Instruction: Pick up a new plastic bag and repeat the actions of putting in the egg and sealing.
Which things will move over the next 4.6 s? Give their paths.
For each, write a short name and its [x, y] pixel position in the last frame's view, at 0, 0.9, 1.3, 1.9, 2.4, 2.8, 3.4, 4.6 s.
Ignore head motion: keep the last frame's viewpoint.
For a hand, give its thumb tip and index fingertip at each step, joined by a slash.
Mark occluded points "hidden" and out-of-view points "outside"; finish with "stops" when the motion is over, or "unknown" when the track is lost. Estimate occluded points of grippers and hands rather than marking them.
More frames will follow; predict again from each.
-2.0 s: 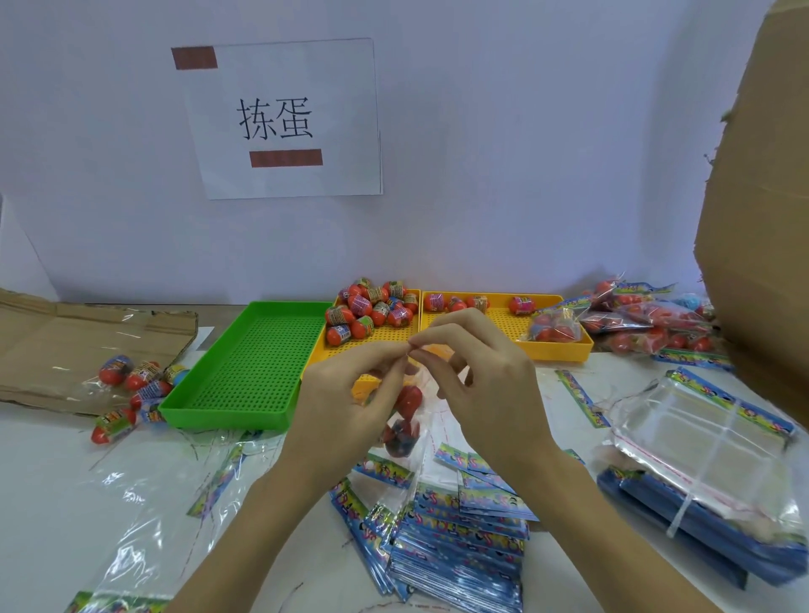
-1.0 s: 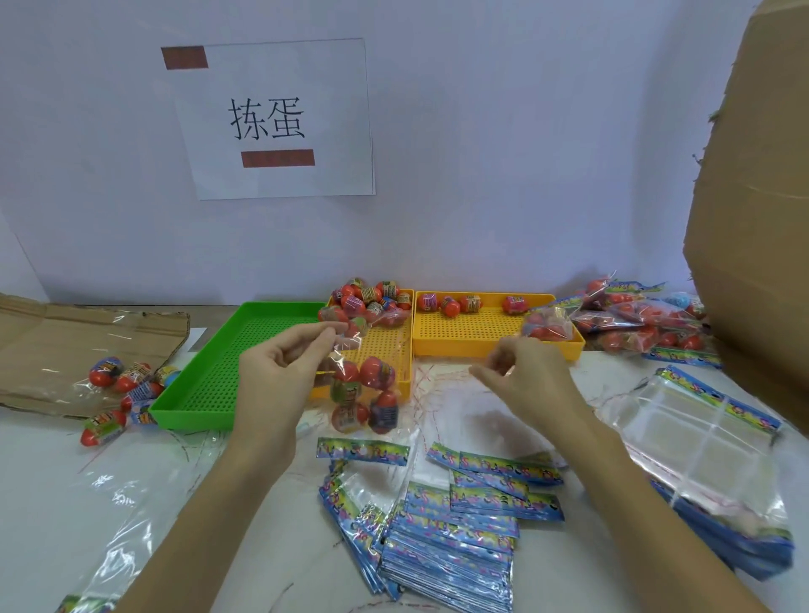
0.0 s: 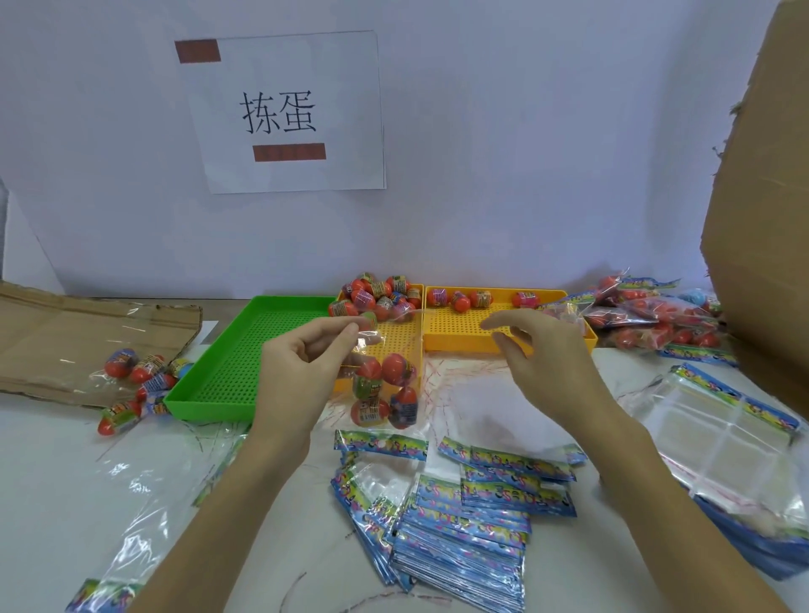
clear bag of four toy eggs: [383, 389] [425, 391] [414, 401] [422, 411] [420, 410] [411, 404] [410, 407] [399, 381]
left hand: [351, 334]/[362, 322] [370, 350]/[377, 343] [375, 354]/[377, 347] [380, 370]/[381, 351] [369, 376]/[380, 366] [375, 373]/[374, 361] [406, 376]/[405, 355] [390, 355]/[386, 331]
right hand: [502, 332]/[485, 322] [461, 341]/[449, 334] [452, 350]/[444, 347] [454, 361]/[443, 352] [460, 368]/[446, 366] [465, 357]/[442, 367] [431, 369]/[429, 347] [411, 366]/[402, 347]

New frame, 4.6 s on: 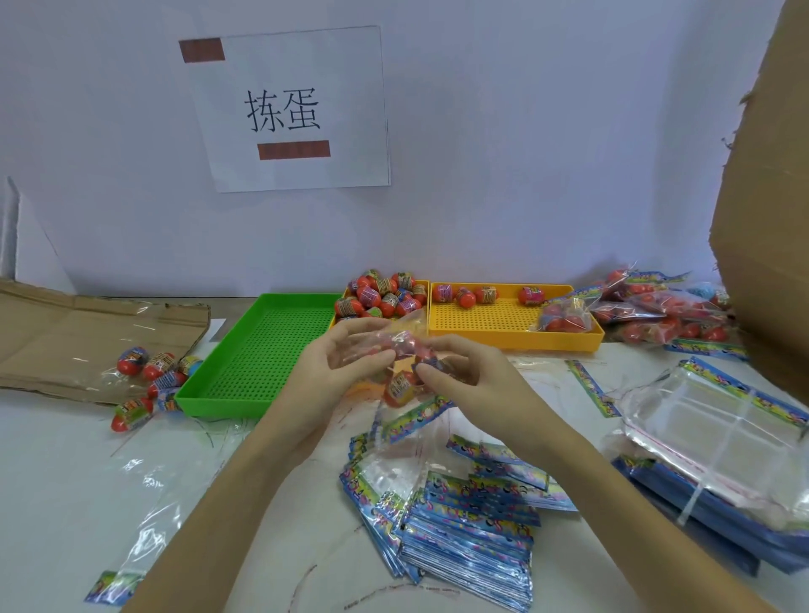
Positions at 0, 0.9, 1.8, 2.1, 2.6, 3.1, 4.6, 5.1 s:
clear bag of four toy eggs: [406, 377] [391, 373] [392, 384] [390, 383] [401, 346] [398, 383] [388, 384] [440, 357]
left hand: [396, 351]/[393, 327] [372, 334]/[376, 333] [379, 344]/[379, 342] [373, 335]/[362, 306] [376, 335]/[392, 338] [394, 342]/[394, 346] [367, 319]/[385, 318] [413, 370]/[408, 344]
right hand: [418, 362]/[408, 343] [426, 346]/[430, 351] [433, 345]/[433, 359] [427, 342]/[421, 352] [448, 335]/[432, 347] [441, 346]/[435, 360] [411, 355]/[383, 371] [459, 324]/[453, 339]

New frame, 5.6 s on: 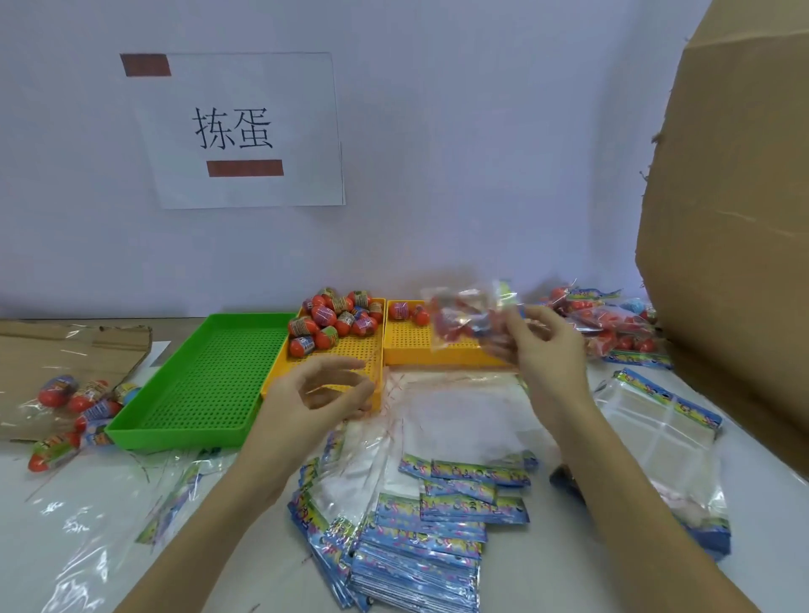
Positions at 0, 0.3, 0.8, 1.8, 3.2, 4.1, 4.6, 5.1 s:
clear bag of four toy eggs: [470, 316] [524, 316] stops
clear plastic bag with colorful header: hidden hidden [423, 438] [365, 359] [381, 393] [366, 392] [377, 401] [371, 406]
left hand: [370, 387]/[362, 364] [455, 495]/[468, 447] [413, 433]/[419, 434] [365, 383]/[366, 380] [394, 410]/[384, 375] [359, 368]/[359, 378] [386, 392]/[374, 403] [387, 405]/[373, 404]
right hand: [510, 310]/[504, 311] [514, 337]/[516, 326] [464, 357]/[441, 359] [450, 331]/[438, 338] [411, 364]/[407, 352] [392, 353]/[386, 340] [387, 366]/[395, 370] [391, 391]/[393, 389]

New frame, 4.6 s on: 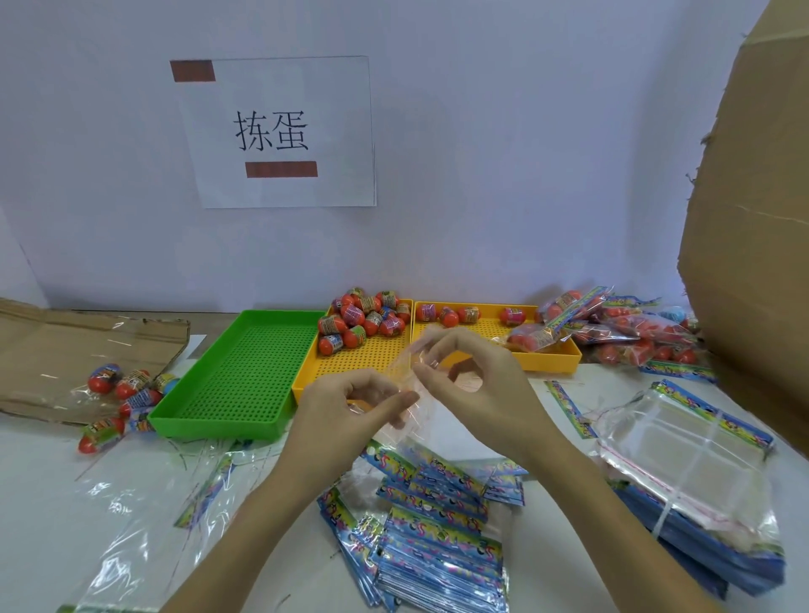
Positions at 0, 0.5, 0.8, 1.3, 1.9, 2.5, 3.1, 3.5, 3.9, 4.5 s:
clear plastic bag with colorful header: [407, 402] [402, 407] [409, 396] [403, 399] [418, 383] [392, 427] [373, 375] [377, 381] [378, 381] [389, 397]
left hand: [416, 394]/[403, 404] [417, 406]/[402, 404] [407, 412]/[397, 378] [401, 401]/[393, 382] [404, 425]/[405, 362] [427, 437]/[433, 370] [369, 382]/[367, 371] [377, 389]/[371, 376] [379, 391]/[368, 375] [393, 404]/[379, 377]
right hand: [418, 367]/[426, 371] [422, 392]/[423, 391] [440, 365]/[446, 371] [428, 379]/[426, 391] [446, 365]/[430, 376] [396, 389]/[387, 419] [461, 335]/[449, 325] [447, 323]/[436, 313] [442, 317]/[451, 294] [427, 334]/[439, 305]

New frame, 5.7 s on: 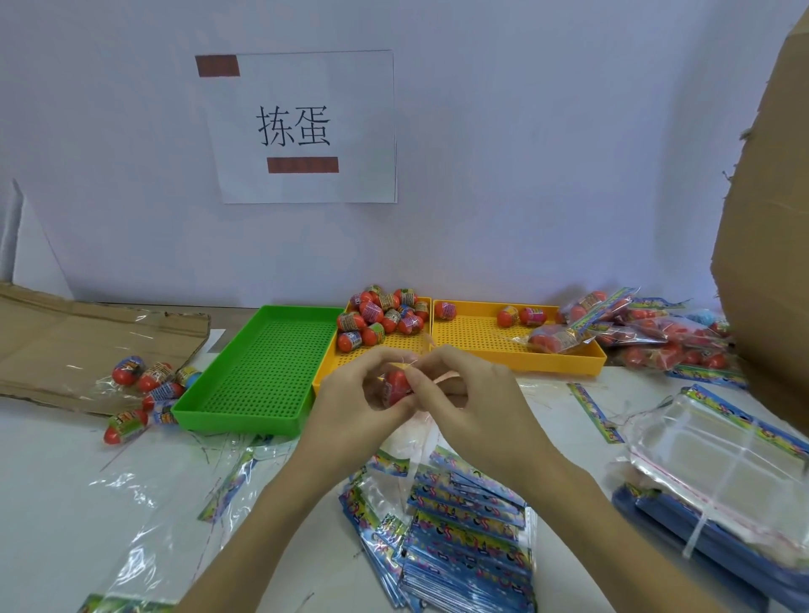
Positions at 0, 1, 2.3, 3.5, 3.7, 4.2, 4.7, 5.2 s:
clear plastic bag with colorful header: [407, 423] [413, 410] [392, 379] [411, 405] stops
red toy egg with pink wrapper: [396, 387] [386, 403] [382, 406] [385, 390] [386, 392] [394, 403] [387, 398] [391, 417]
red toy egg with purple wrapper: [445, 311] [445, 311] [467, 294] [439, 365] [421, 376] [423, 391] [409, 396] [419, 409]
left hand: [423, 397]/[418, 364] [422, 415]/[424, 375] [397, 369]/[387, 349] [431, 389]/[425, 349] [437, 390]/[433, 355] [447, 407]/[433, 356] [433, 402]/[428, 359] [423, 373]/[416, 365]
right hand: [411, 374]/[409, 375] [422, 372]/[404, 376] [459, 289]/[460, 280] [443, 376]/[447, 346] [443, 373]/[432, 354] [429, 389]/[421, 384] [433, 395]/[413, 382] [412, 420]/[413, 382]

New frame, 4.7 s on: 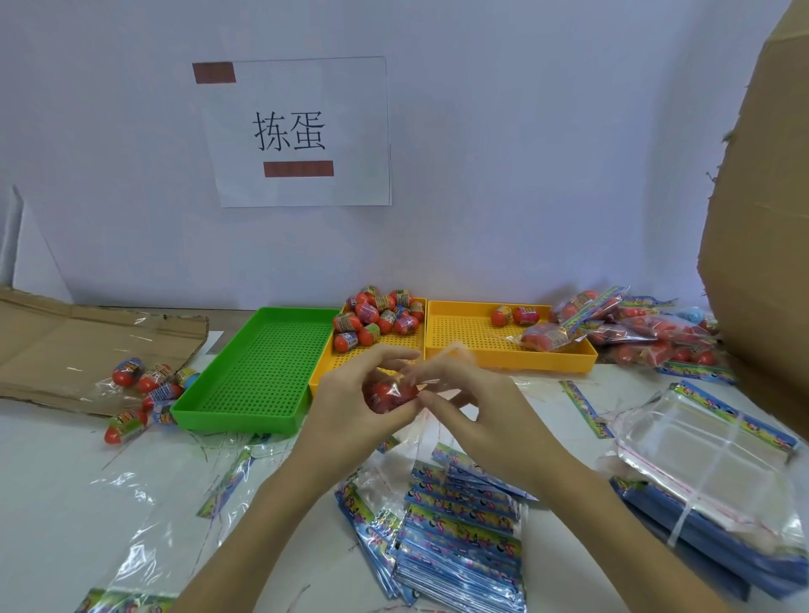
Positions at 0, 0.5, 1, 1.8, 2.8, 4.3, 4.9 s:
clear plastic bag with colorful header: [410, 401] [409, 403] [405, 391] [408, 401] [399, 381] [413, 394] [409, 392]
red toy egg with pink wrapper: [380, 396] [384, 413] [384, 407] [388, 415] [386, 395] [384, 394] [376, 394]
red toy egg with purple wrapper: [402, 393] [412, 406] [407, 416] [418, 425] [411, 399] [414, 407] [411, 414]
red toy egg with tan wrapper: [501, 316] [501, 316] [501, 316] hidden [475, 310] [421, 360] [397, 374]
left hand: [426, 399]/[420, 357] [416, 371]/[409, 364] [398, 354]/[406, 362] [388, 353]/[403, 364] [419, 401]/[400, 364] [425, 381]/[423, 361] [420, 377]/[414, 364]
right hand: [426, 392]/[406, 379] [405, 416]/[406, 380] [418, 392]/[416, 364] [499, 331]/[486, 327] [468, 311]/[474, 302] [434, 351]/[439, 343] [426, 365]/[411, 365]

